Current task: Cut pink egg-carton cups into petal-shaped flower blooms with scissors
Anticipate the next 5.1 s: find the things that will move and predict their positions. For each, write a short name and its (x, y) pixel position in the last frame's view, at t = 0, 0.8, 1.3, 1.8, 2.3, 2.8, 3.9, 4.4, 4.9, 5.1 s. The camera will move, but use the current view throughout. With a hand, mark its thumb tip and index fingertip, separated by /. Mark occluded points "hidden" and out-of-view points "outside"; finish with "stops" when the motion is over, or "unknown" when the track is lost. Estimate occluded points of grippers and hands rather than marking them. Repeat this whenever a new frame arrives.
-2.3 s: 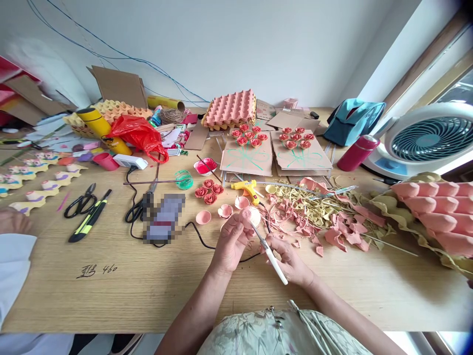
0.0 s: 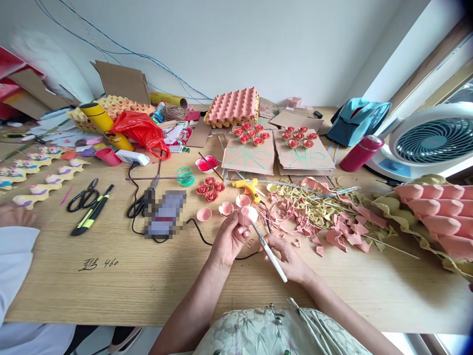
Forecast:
white-handled scissors: (268, 249) (267, 250) (267, 250) (266, 249) (271, 244) (282, 222) (274, 241) (269, 248) stops
pink egg-carton cup: (248, 215) (248, 216) (248, 214) (243, 211) (232, 208) (262, 236) (246, 210) (248, 210) stops
left hand: (240, 211)/(239, 214) (240, 211)/(239, 214) (240, 212)/(237, 213) (235, 212)/(233, 209) (224, 207)/(227, 210) (263, 225)/(261, 222) (244, 218)/(242, 215) (246, 217)/(244, 219) stops
right hand: (260, 257)/(261, 256) (262, 256)/(264, 258) (262, 257)/(266, 261) (260, 255)/(263, 259) (264, 251)/(267, 253) (270, 238)/(270, 227) (268, 249)/(268, 248) (262, 256)/(265, 255) stops

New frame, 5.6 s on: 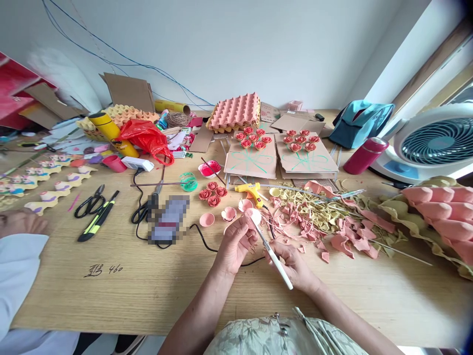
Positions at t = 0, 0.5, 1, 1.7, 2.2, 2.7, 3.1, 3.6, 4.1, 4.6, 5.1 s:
white-handled scissors: (271, 253) (270, 254) (271, 255) (272, 256) (273, 256) (269, 256) (268, 244) (277, 237) stops
pink egg-carton cup: (253, 217) (239, 213) (241, 214) (249, 219) (250, 219) (245, 217) (240, 210) (217, 201) (249, 222) stops
left hand: (248, 225)/(248, 224) (230, 216)/(231, 216) (234, 215)/(231, 213) (241, 217)/(240, 218) (241, 217)/(241, 215) (236, 215)/(236, 214) (233, 215)/(232, 217) (214, 210)/(212, 208) (247, 230)/(248, 235) (222, 216)/(224, 215) (211, 224)/(209, 221)
right hand: (264, 260)/(271, 265) (264, 262)/(268, 264) (264, 264)/(270, 264) (263, 262)/(268, 264) (265, 261)/(271, 268) (263, 261)/(270, 268) (270, 249)/(277, 255) (277, 241)/(287, 251) (278, 242)/(287, 252) (278, 242)/(286, 252) (278, 244)/(282, 253)

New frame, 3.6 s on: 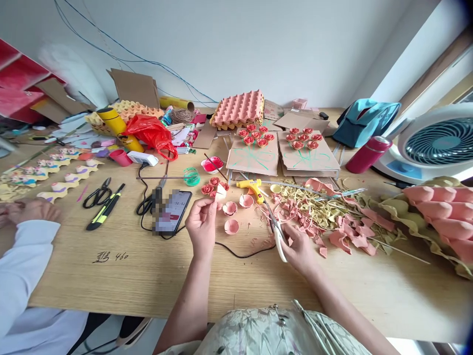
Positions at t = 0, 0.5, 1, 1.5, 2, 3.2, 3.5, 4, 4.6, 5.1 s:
white-handled scissors: (276, 231) (279, 232) (279, 232) (278, 232) (276, 238) (270, 245) stops
pink egg-carton cup: (220, 193) (254, 215) (250, 213) stops
pink egg-carton cup: (209, 212) (209, 212) (209, 212) (210, 212) (225, 203) (251, 210) (251, 211) (252, 213) (245, 211) (252, 212)
left hand: (216, 202)/(215, 201) (248, 223)/(248, 228) (223, 209)/(225, 208) (213, 218)/(211, 214) (222, 205)/(218, 207) (244, 213)/(245, 214) (244, 214)/(246, 215) (246, 216)/(248, 218) (239, 212)/(241, 210) (247, 217)/(249, 217)
right hand: (276, 235)/(286, 245) (277, 236)/(286, 245) (277, 236)/(285, 246) (277, 237)/(281, 246) (273, 239)/(278, 249) (262, 249)/(267, 255) (262, 252)/(267, 256) (262, 254)/(266, 257) (267, 252)/(265, 258) (269, 250)/(263, 257)

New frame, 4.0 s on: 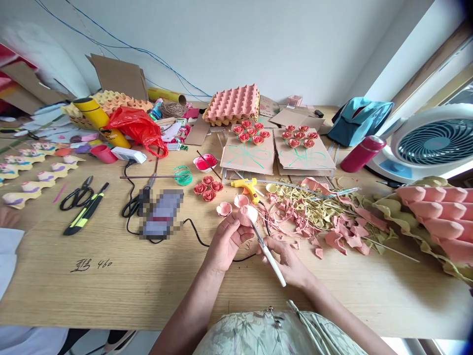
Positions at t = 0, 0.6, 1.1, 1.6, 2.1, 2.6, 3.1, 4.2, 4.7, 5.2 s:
pink egg-carton cup: (248, 216) (240, 214) (247, 214) (252, 217) (256, 220) (258, 220) (257, 220) (252, 219) (243, 218) (246, 223)
left hand: (241, 220)/(243, 221) (234, 214)/(235, 212) (242, 220)/(243, 220) (247, 223)/(249, 225) (251, 227)/(251, 233) (253, 227)/(254, 231) (253, 226)/(253, 233) (245, 221)/(245, 225) (234, 216)/(235, 213) (237, 220)/(239, 220)
right hand: (257, 259)/(261, 261) (263, 258)/(260, 262) (265, 256)/(259, 262) (268, 254)/(261, 260) (271, 253)/(263, 260) (273, 253)/(266, 258) (272, 252)/(265, 256) (266, 256)/(266, 262) (265, 256)/(265, 262) (269, 260)/(259, 262)

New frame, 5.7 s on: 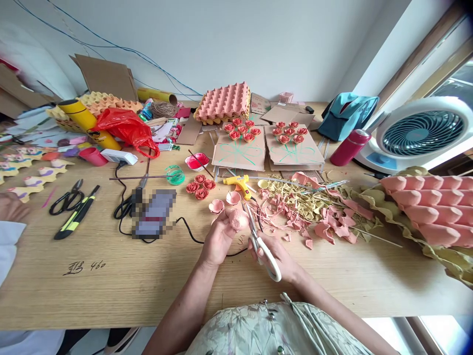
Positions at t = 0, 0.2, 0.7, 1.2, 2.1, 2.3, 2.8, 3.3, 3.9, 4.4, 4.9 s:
white-handled scissors: (259, 245) (259, 244) (259, 245) (258, 247) (282, 218) (281, 218) (272, 226) (257, 238) (252, 247) stops
pink egg-carton cup: (239, 220) (239, 220) (238, 221) (233, 222) (259, 225) (256, 224) (251, 225) (230, 205) (225, 206) (235, 209) (235, 209)
left hand: (231, 218)/(234, 218) (231, 218)/(234, 218) (231, 219)/(232, 220) (223, 217)/(226, 215) (253, 234)/(254, 225) (252, 229)/(254, 225) (246, 229)/(247, 232) (226, 213)/(226, 212) (223, 212)/(224, 215) (232, 217)/(233, 214) (231, 217)/(233, 215)
right hand: (256, 251)/(252, 254) (256, 251)/(253, 255) (256, 252)/(259, 260) (253, 255)/(259, 262) (269, 229)/(269, 219) (265, 230)/(267, 221) (255, 241)/(261, 233) (254, 249)/(253, 252) (245, 257)/(251, 259) (247, 255)/(250, 257) (248, 252)/(252, 258)

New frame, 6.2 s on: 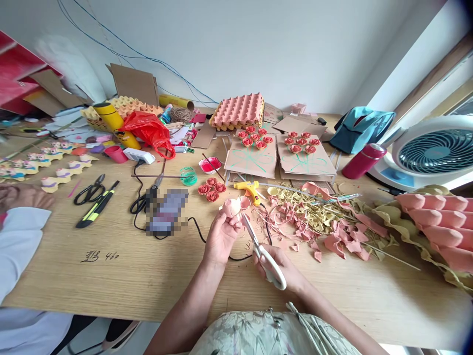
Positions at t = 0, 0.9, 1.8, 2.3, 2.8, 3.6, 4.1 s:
pink egg-carton cup: (232, 207) (242, 214) (244, 216) (244, 215) (242, 215) stops
left hand: (227, 212)/(228, 206) (244, 220)/(242, 221) (246, 222)/(244, 226) (246, 221)/(242, 229) (245, 221)/(243, 222) (233, 216)/(235, 220) (242, 220)/(240, 217)

